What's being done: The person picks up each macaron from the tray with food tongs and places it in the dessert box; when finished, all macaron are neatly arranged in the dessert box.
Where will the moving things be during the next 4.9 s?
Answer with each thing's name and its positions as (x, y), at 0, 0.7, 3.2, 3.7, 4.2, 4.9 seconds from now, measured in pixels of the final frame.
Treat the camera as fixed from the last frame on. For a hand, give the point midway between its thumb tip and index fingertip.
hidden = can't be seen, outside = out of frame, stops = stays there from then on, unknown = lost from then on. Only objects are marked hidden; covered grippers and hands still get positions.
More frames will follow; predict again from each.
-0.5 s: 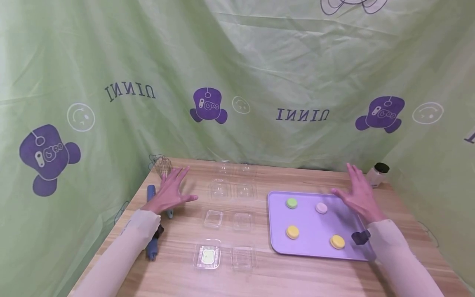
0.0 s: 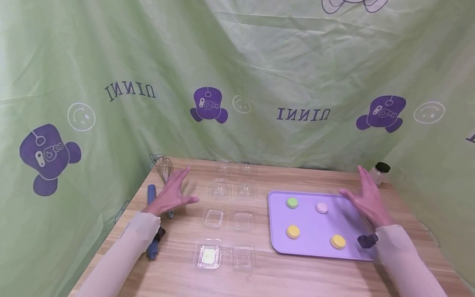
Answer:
left hand: (192, 184) (194, 189) (210, 216) stops
right hand: (354, 179) (368, 188) unknown

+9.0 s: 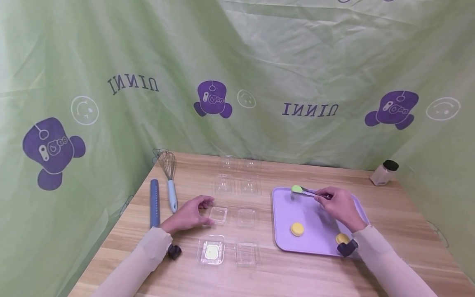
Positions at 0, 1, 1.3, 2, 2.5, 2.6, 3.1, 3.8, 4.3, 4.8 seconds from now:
metal food tongs: (312, 194) (293, 167) (281, 168) (246, 182) (233, 196) (232, 197) (230, 205) stops
green macaron: (297, 189) (275, 159) (261, 160) (228, 179) (218, 197) (217, 199) (216, 208) (217, 212) stops
right hand: (317, 197) (297, 169) (283, 169) (249, 184) (237, 197) (236, 199) (234, 206) stops

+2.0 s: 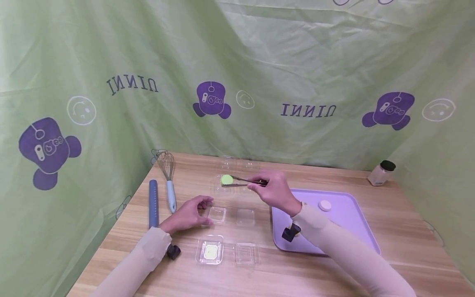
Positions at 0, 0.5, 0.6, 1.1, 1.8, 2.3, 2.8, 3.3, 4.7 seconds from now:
metal food tongs: (245, 182) (232, 196) (231, 197) (228, 205) (229, 208) (228, 209) (227, 208) (228, 206) (268, 171)
green macaron: (227, 179) (217, 197) (216, 200) (215, 208) (216, 213) stops
left hand: (213, 213) (212, 213) (212, 213) (213, 213) (214, 213) (213, 214) (213, 213) (213, 213) (234, 202)
right hand: (248, 184) (236, 198) (235, 200) (233, 207) (232, 210) (232, 211) (232, 210) (233, 208) (271, 174)

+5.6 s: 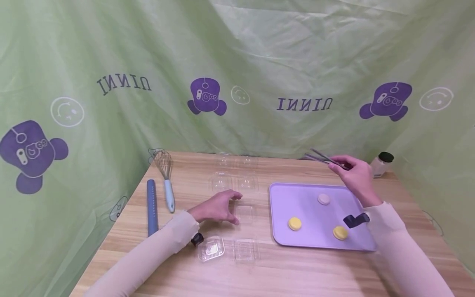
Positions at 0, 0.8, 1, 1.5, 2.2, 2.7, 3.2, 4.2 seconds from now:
metal food tongs: (325, 159) (343, 183) (343, 191) (338, 200) (340, 204) (340, 204) (345, 199) (350, 157)
pink macaron: (324, 199) (324, 199) (324, 199) (324, 199) (325, 198) (325, 198) (329, 193) (334, 147)
right hand: (332, 162) (350, 186) (349, 194) (347, 206) (346, 208) (346, 207) (350, 204) (357, 161)

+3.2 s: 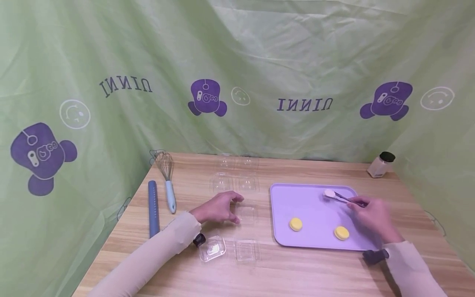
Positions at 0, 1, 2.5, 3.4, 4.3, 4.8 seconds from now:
metal food tongs: (345, 199) (350, 157) (280, 175) (260, 201) (258, 207) (258, 207)
pink macaron: (330, 193) (333, 147) (260, 172) (244, 202) (245, 210) (245, 211)
right hand: (350, 204) (357, 161) (284, 178) (265, 203) (262, 209) (262, 210)

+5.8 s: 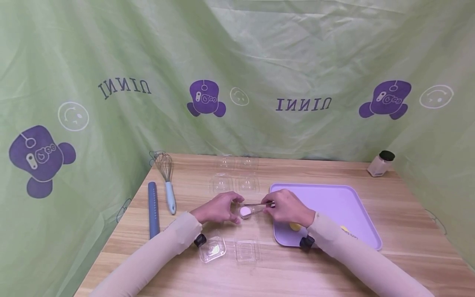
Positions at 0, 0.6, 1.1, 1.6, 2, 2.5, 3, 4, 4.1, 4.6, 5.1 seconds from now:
metal food tongs: (258, 206) (263, 193) (272, 183) (285, 176) (308, 177) (323, 185) (319, 202) (313, 223) stops
left hand: (242, 213) (242, 214) (242, 205) (235, 196) (219, 210) (209, 231) (210, 245) stops
right hand: (264, 209) (267, 196) (275, 186) (289, 180) (312, 180) (328, 189) (324, 205) (317, 227) stops

